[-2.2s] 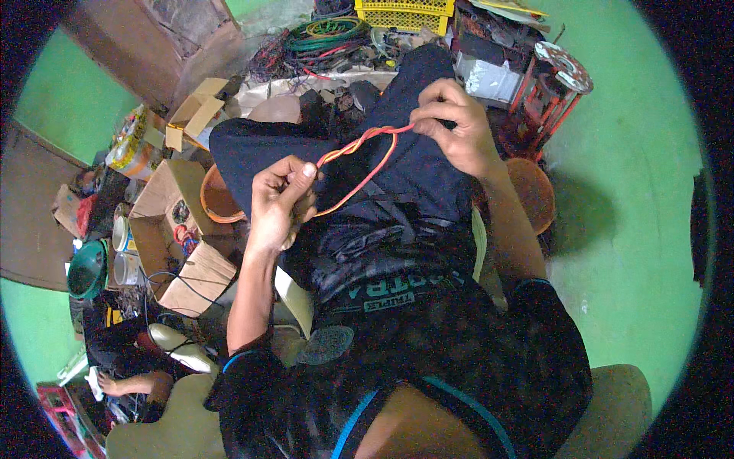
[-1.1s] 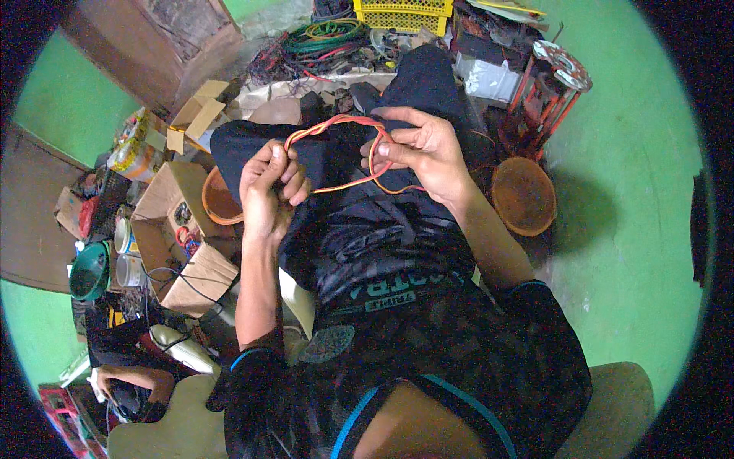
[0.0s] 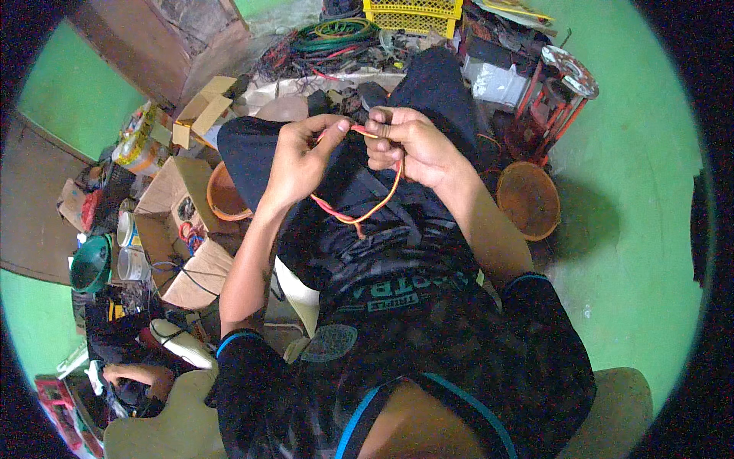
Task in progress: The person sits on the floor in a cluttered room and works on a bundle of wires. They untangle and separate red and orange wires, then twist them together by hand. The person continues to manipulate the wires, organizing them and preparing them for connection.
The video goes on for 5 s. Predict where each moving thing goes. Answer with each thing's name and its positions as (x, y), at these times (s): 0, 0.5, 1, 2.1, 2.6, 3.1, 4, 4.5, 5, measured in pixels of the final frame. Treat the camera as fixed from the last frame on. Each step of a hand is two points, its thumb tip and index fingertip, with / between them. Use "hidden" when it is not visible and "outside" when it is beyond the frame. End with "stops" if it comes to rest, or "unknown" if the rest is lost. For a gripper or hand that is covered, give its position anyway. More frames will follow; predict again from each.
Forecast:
red and orange wire: (360, 133) (352, 128) (338, 112) (357, 115) (373, 83) (405, 39) (369, 151) (341, 155) (316, 154)
left hand: (351, 129)/(347, 125) (314, 98)/(313, 99) (290, 85)/(297, 90) (311, 117)/(313, 117) (292, 99)/(325, 102) (204, 9)/(226, 22) (270, 123)/(286, 134) (247, 135)/(256, 145) (229, 132)/(237, 143)
right hand: (370, 123)/(376, 126) (381, 151)/(378, 134) (368, 131)/(360, 100) (394, 98)/(386, 121) (418, 53)/(427, 74) outside (494, 94)/(472, 92) (488, 94)/(486, 99) (496, 95)/(494, 97)

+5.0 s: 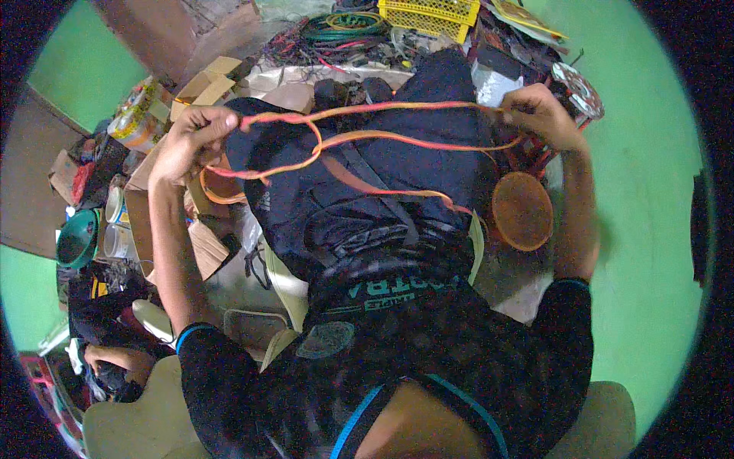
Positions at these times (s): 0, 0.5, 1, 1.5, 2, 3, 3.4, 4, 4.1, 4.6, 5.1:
red and orange wire: (321, 142) (313, 144) (364, 145) (377, 125) (356, 131) (342, 129) (334, 124) (305, 106) (315, 133) (344, 134) (316, 123)
left hand: (232, 110)/(240, 123) (227, 110)/(234, 120) (276, 97)/(288, 109) (288, 83)/(299, 96) (261, 91)/(274, 99) (237, 90)/(234, 110) (234, 95)/(232, 111) (154, 120)/(165, 123) (168, 115)/(177, 121) (230, 97)/(231, 115) (197, 104)/(203, 113)
right hand: (511, 107)/(508, 108) (526, 88)/(524, 97) (410, 156)/(406, 145) (377, 166)/(373, 153) (497, 116)/(492, 114) (418, 137)/(430, 108) (448, 129)/(440, 136) (621, 152)/(617, 148) (603, 128)/(597, 125) (406, 160)/(405, 145) (482, 106)/(482, 94)

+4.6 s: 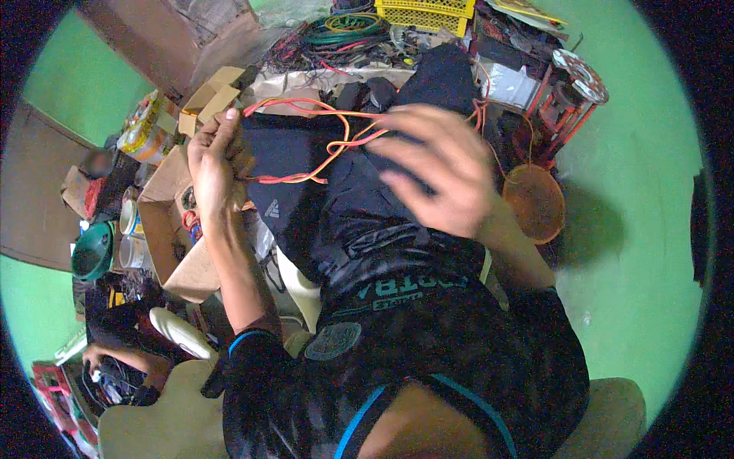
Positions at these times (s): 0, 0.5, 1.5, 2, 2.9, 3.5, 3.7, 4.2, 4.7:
red and orange wire: (344, 138) (316, 129) (309, 122) (333, 121) (348, 135) (351, 138) (355, 132) (373, 132) (402, 137)
left hand: (230, 110)/(232, 128) (199, 119)/(206, 127) (191, 114)/(204, 120) (237, 97)/(243, 106) (281, 121)/(284, 124) (283, 128)/(291, 141) (273, 120)/(282, 130) (287, 119)/(294, 123) (335, 150)/(347, 153)
right hand: (405, 161)/(402, 145) (481, 99)/(479, 87) (414, 111)/(409, 95) (415, 76)/(417, 68) (531, 32)/(518, 36) (640, 67)/(632, 62) (602, 80)/(594, 81) (405, 151)/(405, 139) (413, 78)/(410, 66)

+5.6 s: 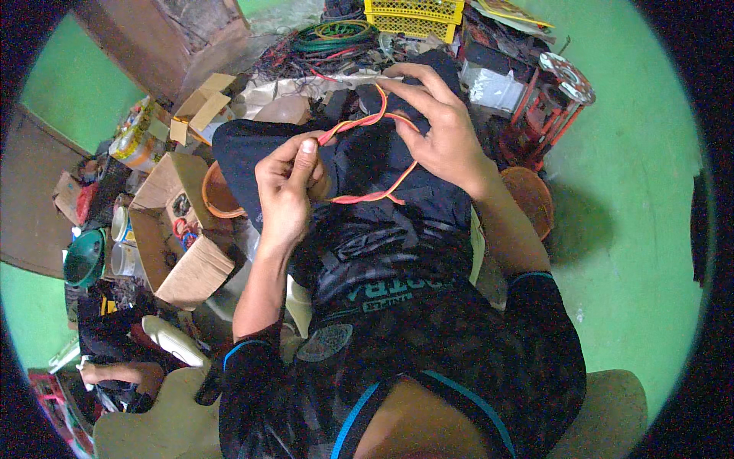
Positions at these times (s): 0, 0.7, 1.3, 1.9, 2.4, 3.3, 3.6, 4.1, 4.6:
red and orange wire: (376, 118) (386, 153) (384, 141) (379, 162) (396, 145) (388, 131) (408, 131) (393, 129) (402, 126)
left hand: (311, 140)/(330, 139) (364, 139)/(360, 104) (353, 131)/(358, 123) (355, 138)/(353, 139) (332, 143)/(351, 110) (329, 120)/(331, 109) (334, 101)/(345, 125) (335, 112)/(320, 117) (281, 108)/(308, 123)
right hand: (400, 119)/(384, 81) (382, 133)/(381, 140) (386, 130)/(375, 136) (387, 156)/(386, 147) (401, 114)/(385, 120) (396, 106)/(412, 125) (424, 60)/(422, 80) (416, 88)/(417, 112) (445, 62)/(430, 93)

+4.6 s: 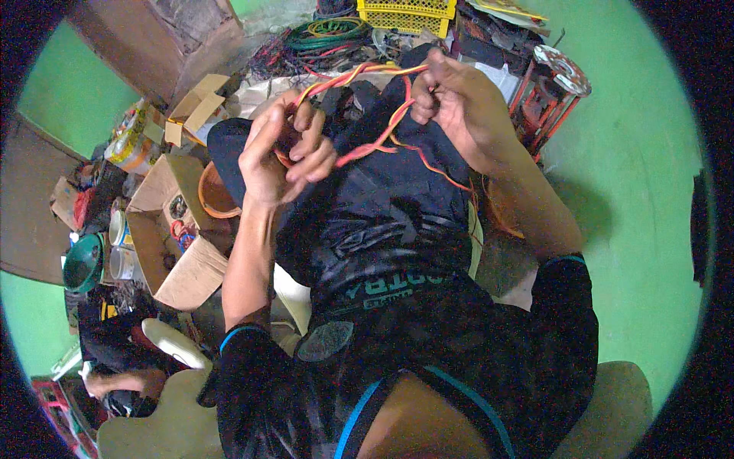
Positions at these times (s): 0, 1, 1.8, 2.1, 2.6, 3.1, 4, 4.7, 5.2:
red and orange wire: (396, 118) (375, 114) (350, 142) (354, 116) (335, 129) (323, 125) (340, 123) (374, 147) (329, 95)
left hand: (273, 104)/(300, 118) (312, 88)/(307, 97) (260, 107)/(255, 135) (261, 98)/(271, 116) (242, 99)/(247, 119) (239, 108)/(240, 125) (254, 124)/(262, 135) (300, 92)/(304, 114) (225, 107)/(227, 117)
right hand: (437, 53)/(423, 85) (423, 64)/(425, 85) (489, 133)/(458, 114) (497, 39)/(432, 7) (568, 60)/(537, 60) (558, 58)/(545, 54) (395, 133)/(374, 115) (390, 135)/(384, 129) (511, 68)/(500, 68)

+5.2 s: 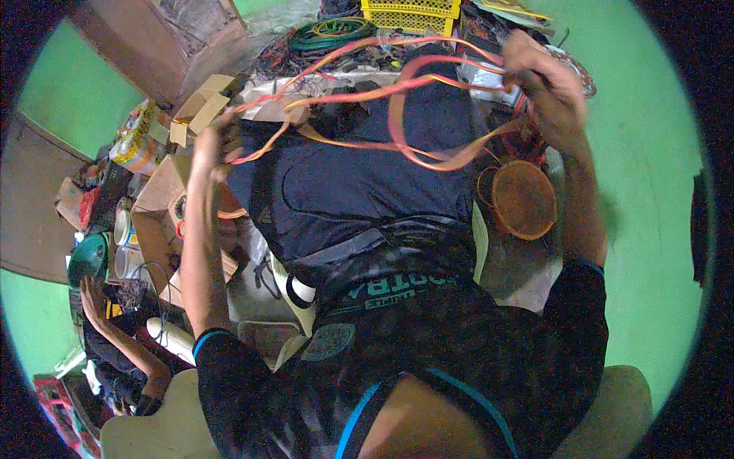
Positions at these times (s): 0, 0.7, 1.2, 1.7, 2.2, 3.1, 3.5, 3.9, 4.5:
red and orange wire: (333, 99) (309, 118) (350, 133) (314, 138) (294, 170) (306, 162) (306, 163) (285, 152) (330, 163)
left hand: (230, 110)/(232, 119) (222, 110)/(227, 120) (257, 106)/(260, 125) (209, 135)/(208, 152) (158, 154)/(163, 161) (193, 149)/(199, 153) (191, 139)/(197, 148) (192, 144)/(195, 159) (260, 126)/(259, 147)
right hand: (515, 69)/(504, 69) (488, 59)/(490, 46) (385, 129)/(366, 120) (596, 87)/(600, 87) (603, 72)/(607, 70) outside (603, 42)/(607, 43) (609, 71)/(616, 76) (346, 181)/(363, 167)

